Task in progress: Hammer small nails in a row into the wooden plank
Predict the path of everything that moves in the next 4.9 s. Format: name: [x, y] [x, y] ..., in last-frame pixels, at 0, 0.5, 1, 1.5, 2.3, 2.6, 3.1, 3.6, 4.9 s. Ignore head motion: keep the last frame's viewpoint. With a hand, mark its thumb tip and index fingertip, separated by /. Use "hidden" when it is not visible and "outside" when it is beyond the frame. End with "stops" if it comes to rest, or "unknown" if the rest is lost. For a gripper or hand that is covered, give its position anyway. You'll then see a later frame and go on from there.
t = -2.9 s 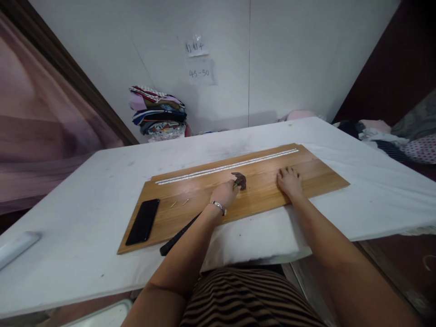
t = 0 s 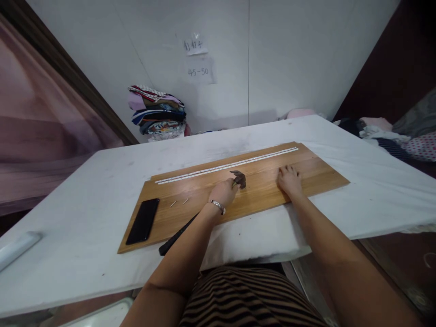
claw hammer with black grip: [195, 217] [235, 180] [222, 204] [260, 207] [261, 226] [262, 225] stops
left hand: [238, 186]/[235, 187] [238, 184]/[236, 189] [238, 158]/[239, 169] [242, 177]/[242, 176] [234, 212]/[237, 214] [245, 201]/[250, 206] [257, 192]/[259, 204] [257, 195]/[260, 203] [252, 189]/[256, 206]

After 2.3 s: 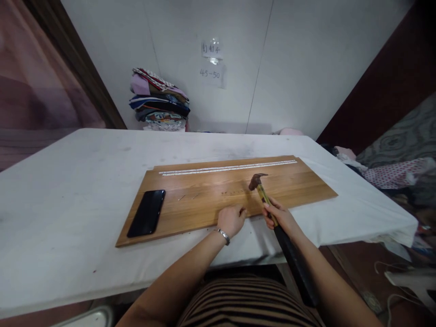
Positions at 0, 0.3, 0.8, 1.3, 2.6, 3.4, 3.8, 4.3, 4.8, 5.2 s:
left hand: [244, 211]/[245, 214] [258, 201]/[260, 206] [270, 193]/[269, 204] [269, 196]/[270, 204] [266, 189]/[267, 206] stops

